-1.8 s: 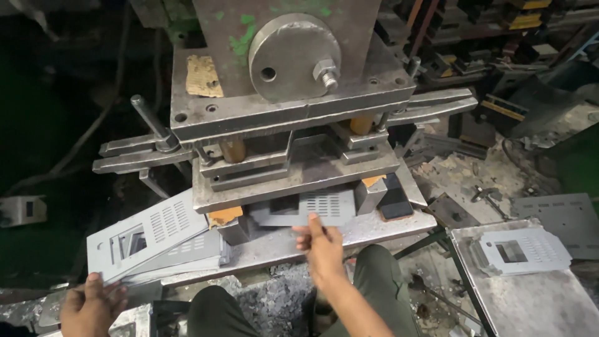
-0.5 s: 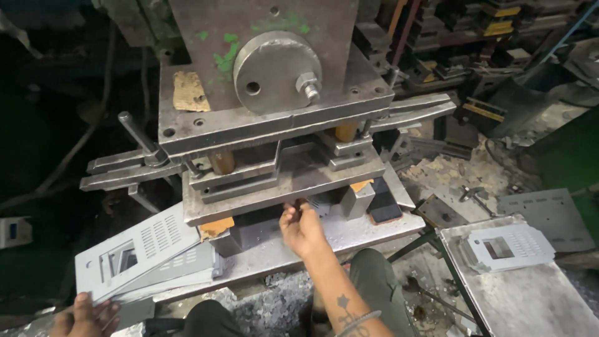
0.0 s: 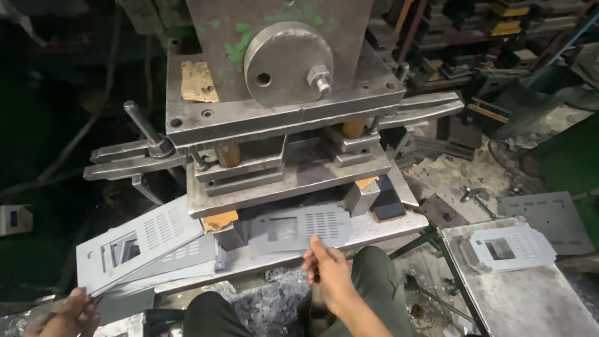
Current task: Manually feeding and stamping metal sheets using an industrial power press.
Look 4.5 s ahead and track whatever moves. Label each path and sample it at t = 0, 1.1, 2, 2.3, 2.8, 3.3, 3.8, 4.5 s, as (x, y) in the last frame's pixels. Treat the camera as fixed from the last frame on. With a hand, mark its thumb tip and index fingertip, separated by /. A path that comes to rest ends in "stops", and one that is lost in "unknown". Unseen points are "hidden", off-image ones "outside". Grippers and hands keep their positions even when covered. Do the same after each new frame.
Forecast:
grey slotted metal plate: (140, 243) (130, 256) (121, 268) (272, 202) (303, 133) (301, 140) (299, 141) (288, 165)
left hand: (70, 294)/(81, 300) (88, 308)/(91, 308) (52, 310)/(73, 299) (194, 231)/(215, 232) (218, 247)/(233, 241) outside/(102, 325) (66, 312)/(68, 314) unknown
right hand: (314, 238)/(310, 256) (326, 238)/(324, 245) (311, 276)/(304, 292) (287, 247)/(274, 245) (297, 151)/(289, 156) (296, 156)/(290, 154) (291, 151)/(288, 155) (300, 172)/(296, 177)

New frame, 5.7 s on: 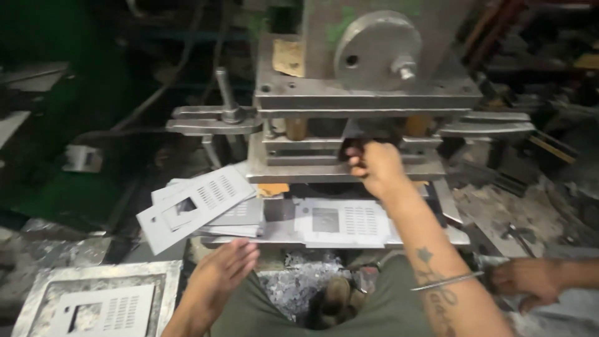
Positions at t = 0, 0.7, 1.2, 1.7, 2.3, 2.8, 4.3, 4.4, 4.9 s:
grey slotted metal plate: (365, 134) (363, 134) (365, 143) (349, 163) (340, 220) (340, 220) (340, 220) (340, 220) hidden
grey slotted metal plate: (197, 207) (197, 206) (190, 209) (157, 218) (323, 180) (366, 128) (360, 132) (360, 132) (345, 219)
grey slotted metal plate: hidden hidden hidden (177, 205) (177, 205) (177, 205) (193, 207) (190, 209) (204, 211)
left hand: (232, 240)/(247, 239) (153, 239)/(158, 241) (138, 240)/(147, 242) (101, 261)/(113, 258) (251, 194)/(267, 194) (291, 196)/(304, 193) (153, 247)/(162, 247) (150, 251)/(159, 249) (147, 257)/(158, 257)
right hand: (363, 145)/(354, 146) (357, 148)/(352, 145) (365, 152)/(358, 144) (370, 180)/(367, 183) (350, 226)/(344, 232) (366, 148)/(359, 144) (362, 142)/(357, 133) (360, 140)/(358, 138) (363, 244)/(357, 249)

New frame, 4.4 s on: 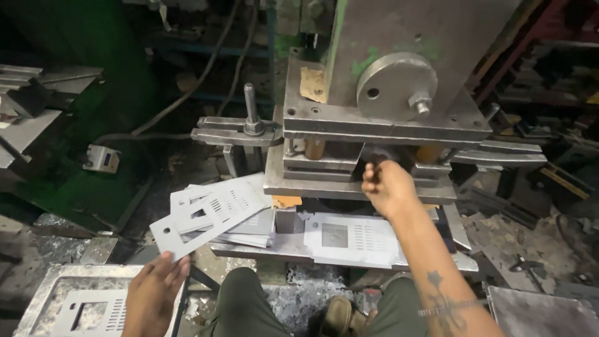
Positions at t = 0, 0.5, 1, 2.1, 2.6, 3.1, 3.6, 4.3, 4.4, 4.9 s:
grey slotted metal plate: (376, 157) (355, 241) (354, 243) (354, 243) (354, 243) (354, 243) hidden hidden hidden hidden
grey slotted metal plate: (208, 219) (220, 222) (373, 188) (381, 156) (380, 157) (377, 162) (366, 232) (352, 245) stops
grey slotted metal plate: hidden hidden (225, 205) (225, 205) (222, 208) (218, 205) (175, 223) (201, 213) (194, 198) (203, 216)
left hand: (165, 256)/(172, 256) (161, 263)/(171, 263) (311, 196)/(320, 200) (142, 270)/(159, 272) (170, 238)/(173, 239) (161, 232)/(164, 228) (116, 250)/(120, 258) (146, 241)/(149, 246) (137, 239)/(142, 245) (160, 256)/(174, 256)
right hand: (375, 165)/(374, 163) (372, 267)/(365, 272) (385, 220)/(372, 211) (374, 175)/(369, 169) (368, 169)/(366, 169) (374, 166)/(369, 162) (385, 258)/(383, 264) (347, 284)/(337, 295) (353, 293)/(344, 303) (347, 298)/(342, 305)

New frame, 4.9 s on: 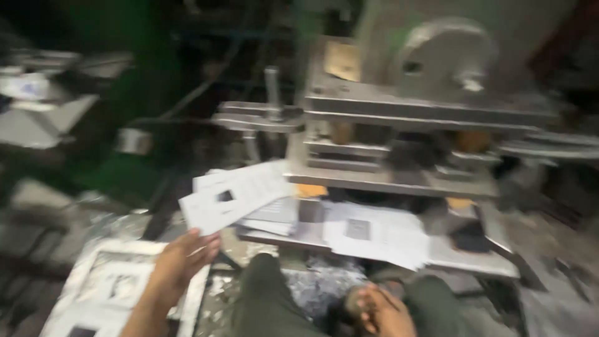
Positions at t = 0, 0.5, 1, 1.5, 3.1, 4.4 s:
grey slotted metal plate: (236, 197) (258, 194) (410, 189) (417, 170) (426, 163) hidden
grey slotted metal plate: (269, 192) (269, 192) (269, 192) (269, 192) (247, 198) (379, 206)
left hand: (194, 232)/(206, 233) (199, 224)/(215, 219) (342, 206)/(356, 211) (346, 187)/(361, 187) (202, 222)/(208, 223) (307, 211)/(318, 214)
right hand: (371, 294)/(366, 300) (372, 272)/(365, 271) (422, 223)/(410, 229) (430, 185)/(424, 190) (415, 168)/(413, 163) (395, 250)/(392, 231)

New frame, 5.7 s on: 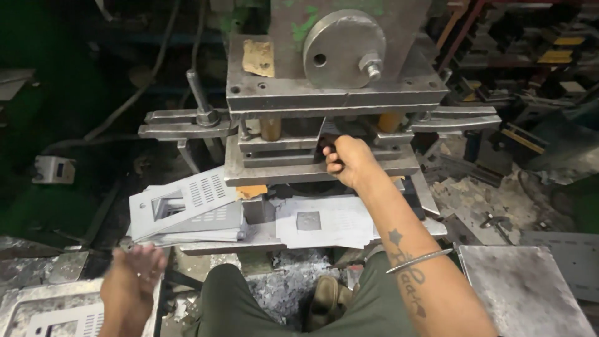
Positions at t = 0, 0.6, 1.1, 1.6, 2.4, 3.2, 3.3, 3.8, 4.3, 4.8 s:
grey slotted metal plate: (337, 129) (334, 135) (330, 214) (323, 222) (323, 222) (323, 222) (323, 222) (323, 222) hidden hidden
grey slotted metal plate: (183, 201) (185, 201) (180, 206) (126, 218) (347, 136) (340, 127) (340, 127) (337, 134) (330, 207) (314, 228)
grey slotted metal plate: hidden hidden hidden (159, 213) (159, 213) (159, 213) (159, 213) (158, 214) (59, 254) (307, 193)
left hand: (113, 249)/(143, 250) (136, 241)/(144, 237) (125, 247)/(140, 244) (60, 268)/(78, 261) (278, 184)/(294, 185) (125, 287)/(150, 283) (106, 269)/(136, 268) (129, 249)/(138, 249) (11, 306)/(24, 301) (239, 209)/(255, 204)
right hand: (334, 145)/(327, 142) (331, 137)/(328, 139) (350, 236)/(348, 236) (346, 244)/(339, 255) (339, 144)/(333, 149) (332, 148)/(328, 139) (333, 148)/(328, 140) (331, 143)/(325, 137) (356, 227)/(353, 231) (323, 233)/(315, 231)

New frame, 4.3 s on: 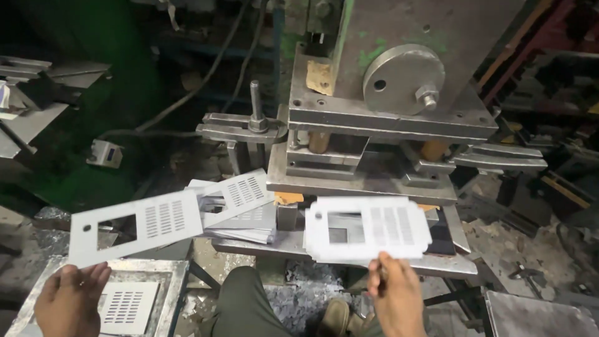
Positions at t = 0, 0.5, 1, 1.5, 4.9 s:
grey slotted metal plate: (367, 228) (352, 245) (352, 245) (352, 245) hidden
grey slotted metal plate: (137, 227) (356, 210) (381, 152) (377, 153) (346, 245)
left hand: (66, 268)/(75, 267) (281, 216)/(294, 213) (289, 219)/(302, 216) (130, 251)/(154, 255) (216, 78)/(193, 78)
right hand: (387, 253)/(383, 257) (354, 253)/(346, 249) (371, 168)/(364, 163) (370, 172)/(367, 164) unknown

